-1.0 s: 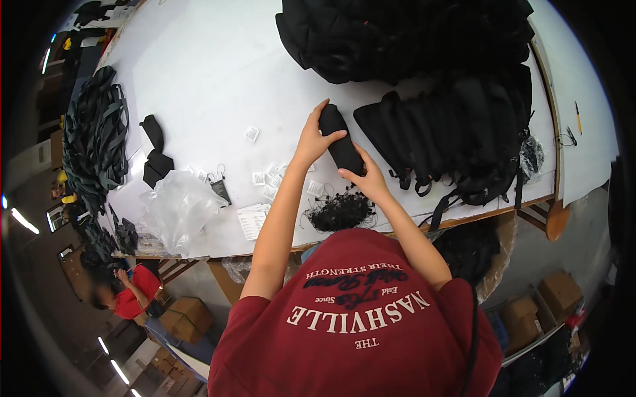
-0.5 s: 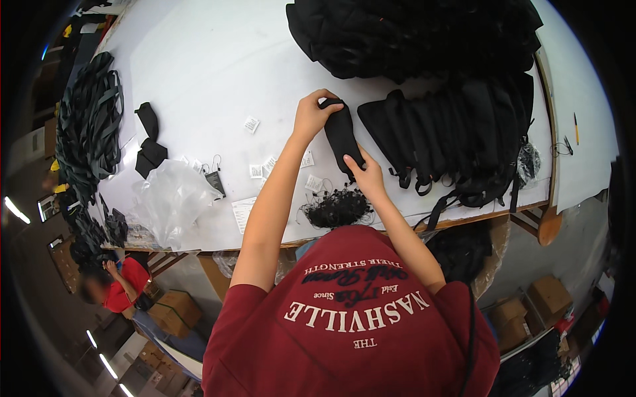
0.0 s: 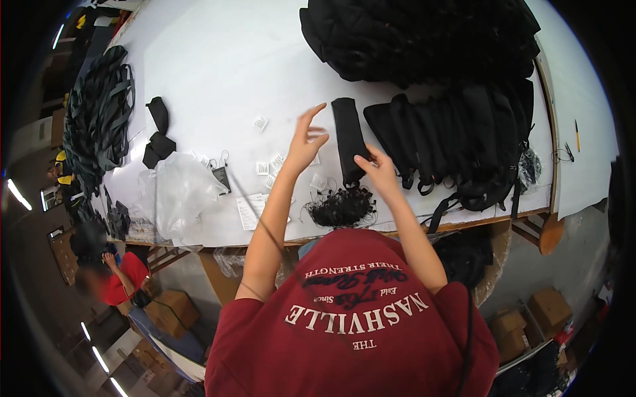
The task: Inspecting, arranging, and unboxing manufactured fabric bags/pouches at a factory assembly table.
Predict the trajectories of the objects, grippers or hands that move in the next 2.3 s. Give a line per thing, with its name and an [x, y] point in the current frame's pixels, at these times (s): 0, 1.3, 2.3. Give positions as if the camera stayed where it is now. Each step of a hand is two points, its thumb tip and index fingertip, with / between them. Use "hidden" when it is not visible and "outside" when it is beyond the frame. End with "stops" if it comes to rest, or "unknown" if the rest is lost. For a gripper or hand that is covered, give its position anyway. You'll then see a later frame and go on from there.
black fabric pouch: [350, 140] [339, 294] [350, 245]
left hand: [328, 132]/[323, 108] [307, 297]/[303, 289] [307, 224]/[295, 195]
right hand: [356, 161]/[355, 148] [378, 289]/[379, 280] [382, 229]/[381, 239]

